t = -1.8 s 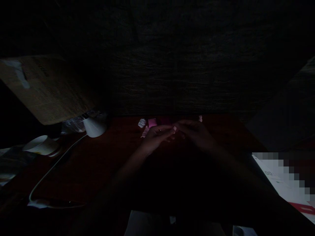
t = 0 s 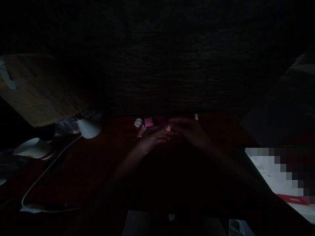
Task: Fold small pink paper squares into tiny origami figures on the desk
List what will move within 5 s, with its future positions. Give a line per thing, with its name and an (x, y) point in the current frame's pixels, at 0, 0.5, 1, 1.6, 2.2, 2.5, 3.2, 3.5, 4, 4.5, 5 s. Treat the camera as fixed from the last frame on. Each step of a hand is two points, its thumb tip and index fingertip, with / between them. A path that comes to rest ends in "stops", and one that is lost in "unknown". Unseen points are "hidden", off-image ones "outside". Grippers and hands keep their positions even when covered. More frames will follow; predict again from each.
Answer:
small folded pink paper piece: (168, 128) (169, 126) (169, 126) (170, 126) (169, 125) (168, 126) (169, 124) (168, 125) (172, 122) (168, 125) (167, 124)
left hand: (168, 124)/(171, 128) (165, 125)/(168, 126) (161, 125)/(164, 125) (161, 126)/(165, 126) (160, 124)/(166, 125) (159, 121)/(166, 124) (157, 118)/(167, 123) (159, 118)/(168, 124) (162, 118)/(170, 123) (166, 121)/(167, 125) (167, 121)/(167, 124)

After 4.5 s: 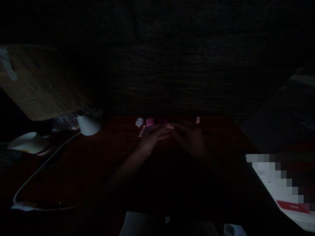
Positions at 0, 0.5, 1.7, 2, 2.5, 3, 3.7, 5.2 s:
right hand: (172, 128)/(166, 127) (170, 129)/(167, 124) (175, 125)/(170, 122) (175, 125)/(169, 123) (175, 124)/(169, 121) (174, 127)/(169, 125) (174, 125)/(169, 123) (177, 120)/(174, 123)

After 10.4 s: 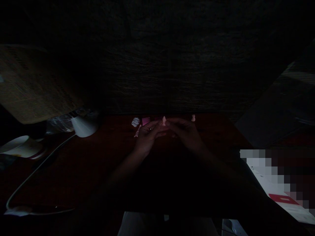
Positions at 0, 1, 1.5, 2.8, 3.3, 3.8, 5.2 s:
small folded pink paper piece: (164, 121) (164, 126) (164, 126) (163, 130) (163, 128) stops
left hand: (164, 122)/(164, 122) (166, 126)/(166, 125) (166, 128)/(168, 128) (168, 130)/(164, 130) (166, 128)/(163, 129) (163, 125)/(164, 129) (166, 124)/(167, 128)
right hand: (166, 123)/(164, 123) (166, 126)/(163, 127) (166, 126)/(164, 131) (163, 125)/(161, 132) (164, 126)/(161, 130) (165, 126)/(161, 126) (162, 127)/(160, 129)

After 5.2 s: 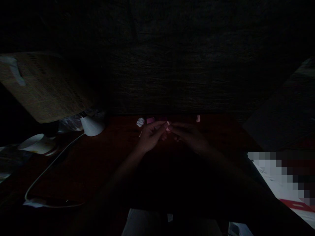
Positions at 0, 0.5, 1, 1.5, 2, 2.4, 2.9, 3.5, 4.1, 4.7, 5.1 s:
left hand: (171, 123)/(172, 127) (167, 120)/(163, 130) (167, 123)/(167, 123) (169, 125)/(167, 127) (168, 123)/(166, 126) (169, 125)/(169, 127) (170, 125)/(170, 126) (168, 127)/(167, 128) (170, 125)/(170, 128) (172, 127)/(170, 124) (173, 127)/(171, 126)
right hand: (167, 126)/(165, 128) (168, 125)/(165, 130) (167, 126)/(163, 129) (167, 128)/(167, 133) (166, 130)/(165, 121) (166, 133)/(164, 122) (166, 133)/(165, 123) (166, 131)/(166, 123) (169, 125)/(167, 120) (173, 121)/(171, 127) (172, 123)/(169, 130)

